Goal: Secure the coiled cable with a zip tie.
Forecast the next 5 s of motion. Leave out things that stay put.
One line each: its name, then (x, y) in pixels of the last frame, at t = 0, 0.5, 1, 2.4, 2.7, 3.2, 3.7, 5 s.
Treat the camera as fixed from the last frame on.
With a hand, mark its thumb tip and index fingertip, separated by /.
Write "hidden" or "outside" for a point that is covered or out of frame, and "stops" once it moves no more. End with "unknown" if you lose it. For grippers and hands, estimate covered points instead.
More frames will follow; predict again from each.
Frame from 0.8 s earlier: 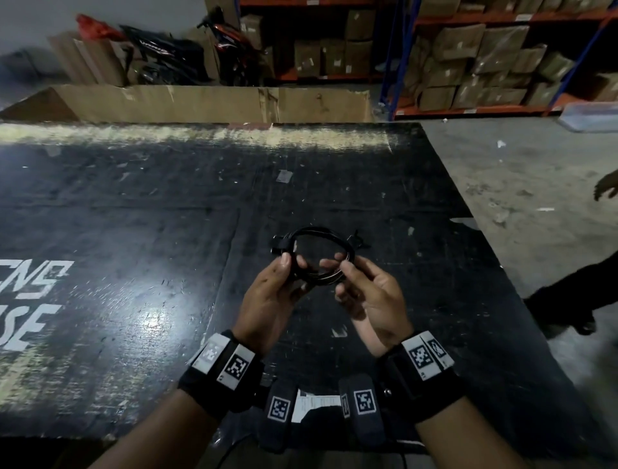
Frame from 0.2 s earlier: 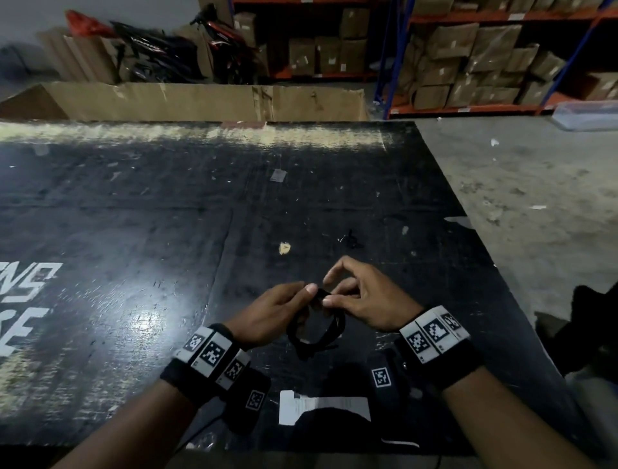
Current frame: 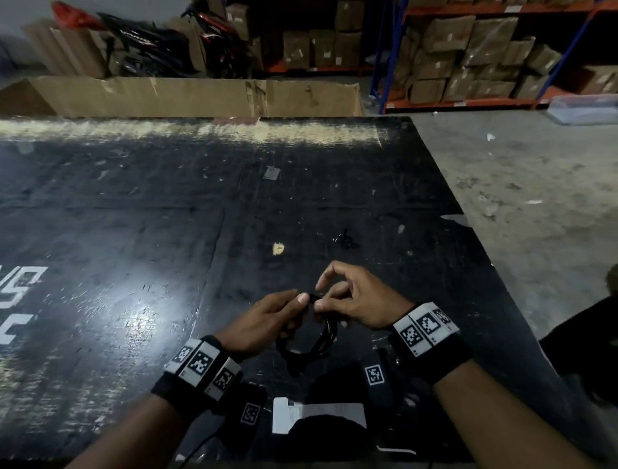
coiled black cable: (308, 334) (285, 300) (285, 281) (302, 287) (298, 301) (299, 312) (302, 319) (322, 266)
small black cable tie: (343, 239) (342, 235) (336, 242) (300, 260) (298, 268) (308, 283) (315, 291) hidden
left hand: (307, 294)/(307, 317) (277, 271)/(272, 292) (273, 261)/(270, 269) (297, 273)/(308, 254) (292, 274)/(306, 260) (301, 288)/(317, 284) (311, 293)/(318, 302) (289, 255)/(288, 258)
right hand: (313, 303)/(320, 290) (338, 240)/(351, 234) (338, 244)/(348, 236) (313, 277)/(324, 276) (309, 296)/(310, 284) (321, 290)/(322, 288) (321, 293)/(326, 287) (351, 263)/(351, 261)

